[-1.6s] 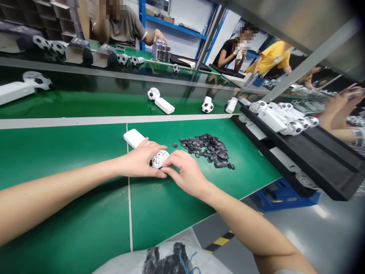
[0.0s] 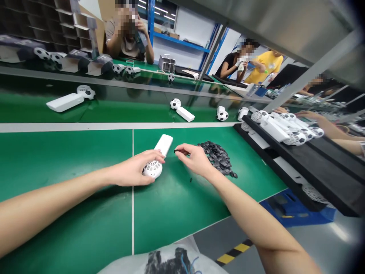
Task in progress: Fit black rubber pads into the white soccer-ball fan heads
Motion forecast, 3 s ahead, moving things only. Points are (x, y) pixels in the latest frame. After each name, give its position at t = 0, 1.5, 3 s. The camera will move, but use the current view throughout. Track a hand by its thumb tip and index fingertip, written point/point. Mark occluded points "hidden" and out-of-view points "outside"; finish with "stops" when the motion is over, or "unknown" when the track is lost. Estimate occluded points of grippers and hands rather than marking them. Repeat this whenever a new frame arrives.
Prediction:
white soccer-ball handheld fan: (158, 158) (159, 159) (156, 168)
left hand: (152, 179)/(165, 165) (155, 179)/(162, 162) (146, 181)/(152, 166)
right hand: (177, 152)/(173, 152) (177, 168)/(179, 169) (146, 177)/(142, 175)

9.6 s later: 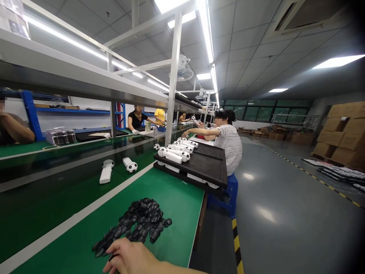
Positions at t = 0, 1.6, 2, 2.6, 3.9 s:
small black rubber pad: hidden (110, 264) outside hidden hidden
right hand: (111, 260)/(103, 257) (112, 266)/(108, 266) outside outside outside

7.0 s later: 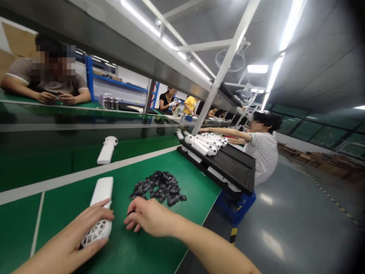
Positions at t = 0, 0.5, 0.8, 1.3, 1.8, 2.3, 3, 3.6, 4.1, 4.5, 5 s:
white soccer-ball handheld fan: (100, 213) (90, 219) (89, 218) (91, 218) (75, 226) (53, 247) (56, 244) (66, 233) (82, 206) (91, 152) (105, 154)
white soccer-ball handheld fan: hidden outside outside outside outside outside outside outside outside outside (75, 174)
small black rubber pad: hidden (110, 240) (104, 240) (100, 243) (83, 249) (56, 265) (54, 263) hidden hidden hidden hidden
left hand: (104, 230)/(112, 216) (107, 244)/(118, 217) (106, 245)/(117, 222) (95, 248)/(116, 210) (87, 256)/(102, 221) outside/(91, 225) (60, 270)/(89, 225) (83, 250)/(89, 227) (88, 224)/(95, 206) (97, 147)/(94, 142) (75, 186)/(69, 173)
right hand: (132, 216)/(125, 217) (115, 237)/(112, 238) (107, 238)/(113, 235) (130, 198)/(132, 199) (135, 197)/(132, 199) (136, 197)/(133, 197) (107, 222)/(99, 221) (88, 240)/(84, 245) (104, 223)/(109, 222) (150, 193)/(150, 195) (139, 189)/(138, 189)

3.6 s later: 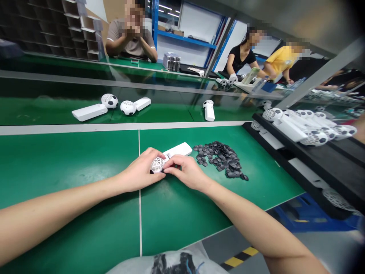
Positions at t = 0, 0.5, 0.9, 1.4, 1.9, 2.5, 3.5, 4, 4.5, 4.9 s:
white soccer-ball handheld fan: (169, 158) (174, 149) (165, 106) (206, 103) stops
white soccer-ball handheld fan: (135, 106) (135, 106) (135, 106) (158, 119) (175, 155) (180, 168) (179, 161) (183, 151) (188, 152) (192, 159)
left hand: (164, 174)/(165, 161) (165, 159)/(168, 149) (166, 104)/(163, 99) (154, 132)/(149, 121) (170, 176)/(172, 156) (179, 170)/(180, 144) (180, 168)/(181, 147) (180, 168)/(179, 147) unknown
right hand: (166, 169)/(164, 171) (176, 164)/(179, 164) (209, 157)/(208, 159) (198, 150)/(197, 150) (195, 151)/(195, 150) (185, 168)/(182, 169) (180, 167)/(183, 152) (183, 166)/(180, 160) (171, 172)/(172, 167) (176, 170)/(176, 166)

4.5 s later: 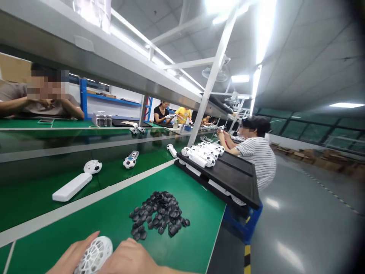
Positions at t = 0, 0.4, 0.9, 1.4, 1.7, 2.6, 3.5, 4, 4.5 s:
white soccer-ball handheld fan: (91, 260) outside outside outside outside outside outside outside outside
right hand: outside outside (108, 273)/outside outside/(101, 263) outside outside/(105, 272) outside/(111, 256) (104, 273)/(112, 251) (122, 234)/(123, 228)

